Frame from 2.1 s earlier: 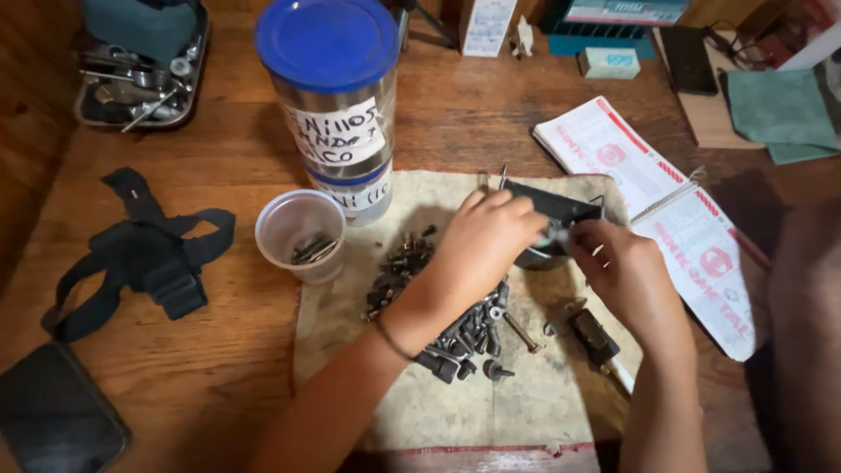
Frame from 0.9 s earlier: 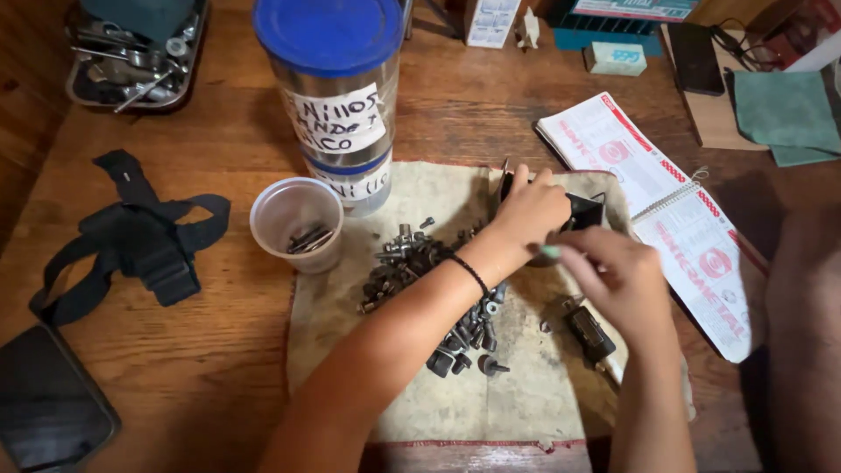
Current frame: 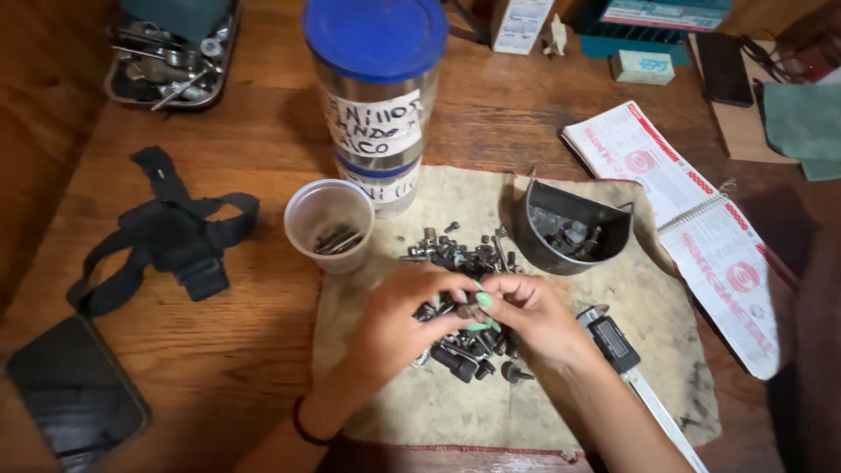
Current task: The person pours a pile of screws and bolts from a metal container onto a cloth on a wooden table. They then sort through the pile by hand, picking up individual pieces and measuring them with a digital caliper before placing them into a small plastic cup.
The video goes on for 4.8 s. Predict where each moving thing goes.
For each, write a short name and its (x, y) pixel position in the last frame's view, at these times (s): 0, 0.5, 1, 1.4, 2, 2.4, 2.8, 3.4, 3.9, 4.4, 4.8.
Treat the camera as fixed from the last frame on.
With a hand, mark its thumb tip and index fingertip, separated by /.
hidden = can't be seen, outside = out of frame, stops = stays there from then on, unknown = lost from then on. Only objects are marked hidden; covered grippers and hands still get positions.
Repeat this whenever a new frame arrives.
digital caliper: (615, 347) (615, 347) (615, 347) (615, 347) (615, 347) (615, 347) (615, 347) (615, 347) (618, 342) (620, 344) (632, 346)
short thick dark bolt: (470, 310) (482, 306) (585, 238) hidden hidden hidden hidden hidden hidden hidden hidden
long steel hex bolt: hidden hidden hidden hidden (447, 319) (456, 326) (466, 339) (465, 343) (467, 320) (458, 292) (456, 293)
left hand: (480, 321)/(480, 285) (477, 341)/(477, 274) (442, 341)/(441, 335) (428, 341)/(440, 330) (441, 328)/(456, 292) (472, 326)/(476, 320) (478, 339)/(482, 331) (480, 342)/(485, 334) (466, 323)/(482, 311) (456, 302)/(462, 281) (463, 303)/(463, 277)
right hand: (473, 300)/(469, 307) (489, 306)/(488, 300) (586, 232)/(595, 225) (467, 350)/(464, 323) (473, 320)/(461, 312) (471, 329)/(464, 321) (475, 331)/(464, 326) (474, 334)/(464, 327) (635, 393)/(648, 361) (637, 406)/(648, 376) (635, 385)/(649, 403)

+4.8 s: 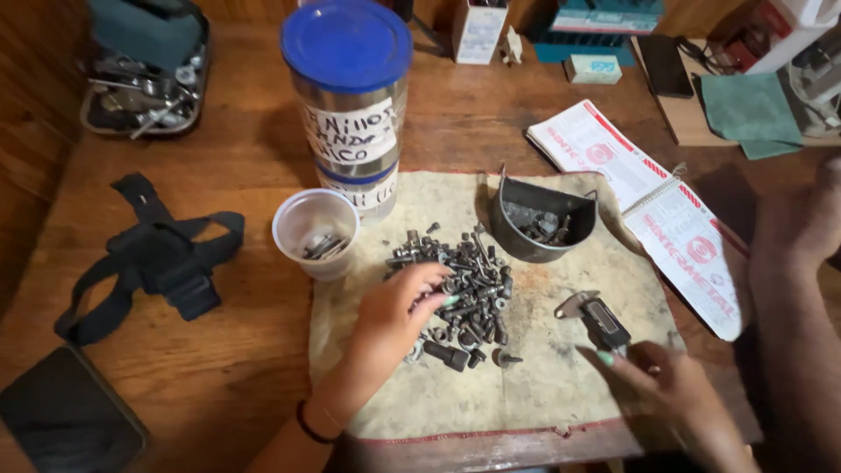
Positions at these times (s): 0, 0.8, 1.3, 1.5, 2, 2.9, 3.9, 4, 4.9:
digital caliper: (607, 326) (535, 301) (519, 303) stops
long steel hex bolt: (438, 289) (446, 302) (443, 301) (434, 306) (444, 305) stops
left hand: (446, 297)/(443, 273) (457, 308)/(455, 283) (456, 309)/(427, 283) (453, 310)/(429, 295) (457, 314)/(429, 303) (454, 315)/(424, 318) stops
right hand: (612, 361)/(628, 377) (534, 346)/(547, 333) (526, 350)/(535, 328) (506, 354)/(528, 336) (521, 347)/(563, 301) stops

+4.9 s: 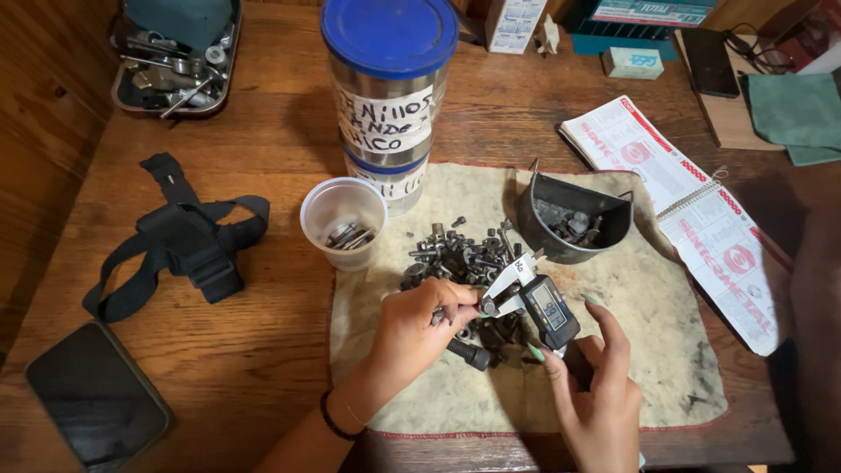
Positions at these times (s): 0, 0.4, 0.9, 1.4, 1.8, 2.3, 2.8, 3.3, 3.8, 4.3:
digital caliper: (551, 313) (551, 314) (551, 314) (598, 325) (687, 345) (706, 359) (687, 354) (688, 351) (635, 329) (585, 334)
long steel hex bolt: (469, 309) (470, 308) (469, 308) (462, 289) hidden hidden hidden hidden hidden hidden
small silver screw: hidden hidden hidden hidden hidden hidden hidden hidden (527, 292) (523, 321)
left hand: (481, 313)/(446, 317) (481, 312)/(449, 315) (483, 310)/(449, 315) (476, 294)/(447, 297) (600, 203)/(628, 207) (582, 193)/(582, 187) (510, 231)/(511, 208) (517, 255)/(513, 238) (512, 301)/(516, 279) (502, 319)/(515, 307)
right hand: (549, 356)/(594, 308) (548, 355)/(594, 310) (550, 356)/(593, 309) (591, 368)/(641, 324) (669, 382)/(748, 357) (688, 384)/(770, 360) (673, 391)/(751, 367) (670, 392)/(750, 365) (625, 373)/(686, 332) (584, 381)/(643, 330)

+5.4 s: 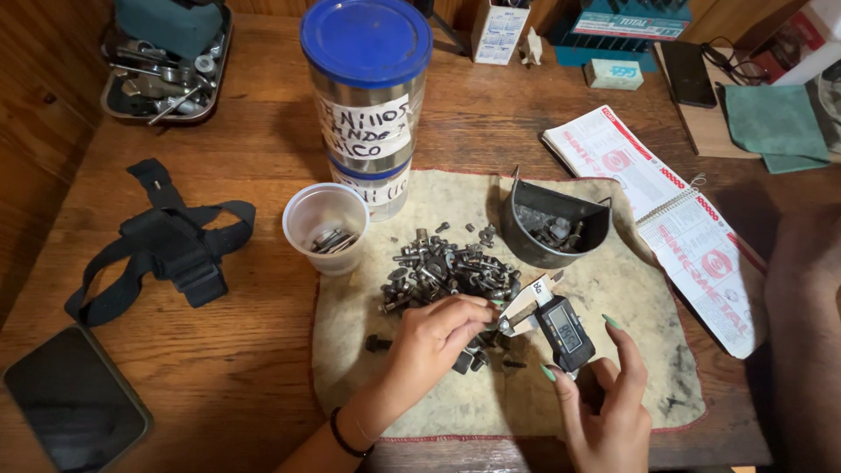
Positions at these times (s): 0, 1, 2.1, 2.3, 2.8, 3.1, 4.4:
digital caliper: (565, 332) (566, 333) (629, 340) (629, 343) (627, 346) (627, 350) (567, 330)
left hand: (484, 323)/(487, 319) (484, 324)/(489, 315) (310, 227)/(323, 227) (331, 231)/(351, 237) (438, 293)/(436, 300) (421, 287)/(435, 292) (475, 310)/(473, 285)
right hand: (558, 374)/(618, 328) (557, 375)/(619, 329) (614, 374)/(693, 346) (613, 379)/(690, 348) (609, 380)/(685, 348) (611, 384)/(686, 353) (557, 373)/(625, 328)

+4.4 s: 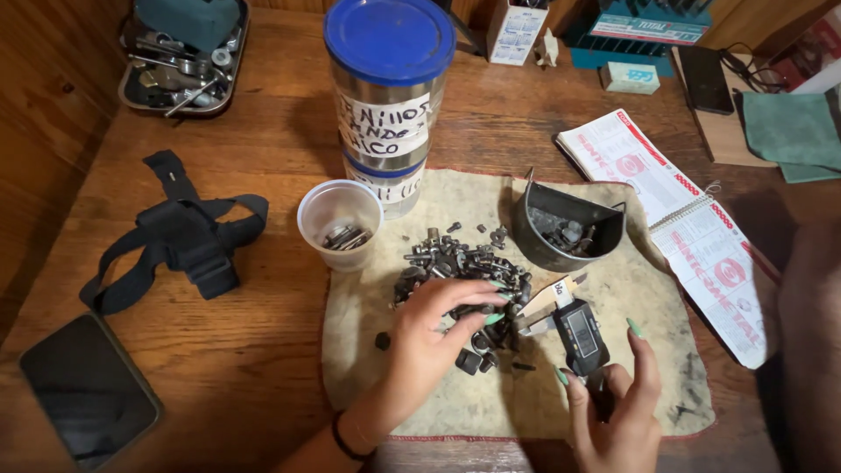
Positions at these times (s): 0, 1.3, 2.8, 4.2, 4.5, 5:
digital caliper: (581, 336) (558, 332) (561, 333) (631, 344) (631, 346) (625, 345)
dark socket screw: (481, 310) (494, 323) (494, 323) hidden hidden hidden
left hand: (491, 314)/(490, 288) (493, 328)/(486, 291) (495, 328)/(484, 291) (393, 267)/(418, 244) (422, 310)/(423, 322) (402, 300)/(403, 312)
right hand: (570, 379)/(641, 337) (555, 376)/(611, 327) (553, 374)/(613, 330) (616, 381)/(695, 351) (614, 385)/(694, 355) (610, 387)/(687, 353)

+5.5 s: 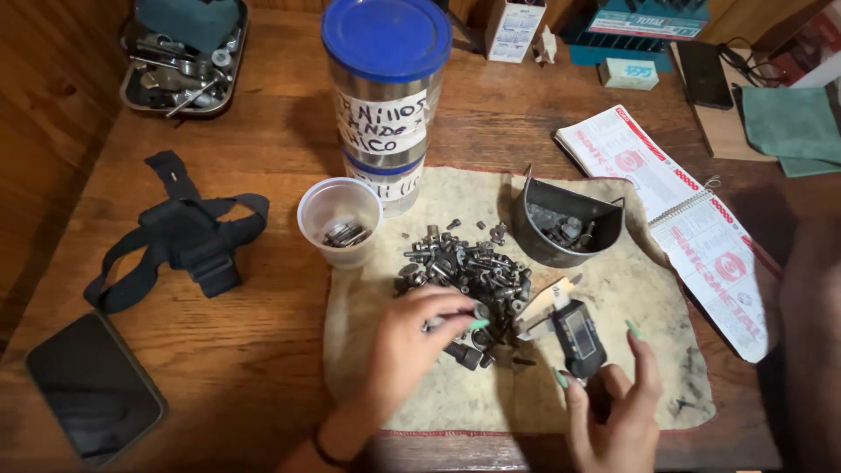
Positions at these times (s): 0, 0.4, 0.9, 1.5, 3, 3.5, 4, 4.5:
digital caliper: (578, 338) (561, 340) (557, 341) (559, 339) (558, 339) (576, 355) (660, 369) (627, 355)
gray hex-head bolt: (457, 317) (488, 329) (489, 331) (492, 328) (492, 328) (494, 338) hidden hidden
left hand: (473, 319)/(474, 305) (484, 330)/(485, 322) (481, 329)/(484, 322) (482, 328)/(483, 323) (482, 326)/(485, 324) (487, 335)/(491, 329) (588, 214)/(587, 230) (511, 301)/(519, 293)
right hand: (575, 385)/(641, 337) (558, 385)/(623, 336) (551, 382)/(621, 335) (555, 384)/(614, 332) (553, 381)/(610, 334) (570, 398)/(638, 359) (646, 408)/(722, 380) (622, 395)/(684, 356)

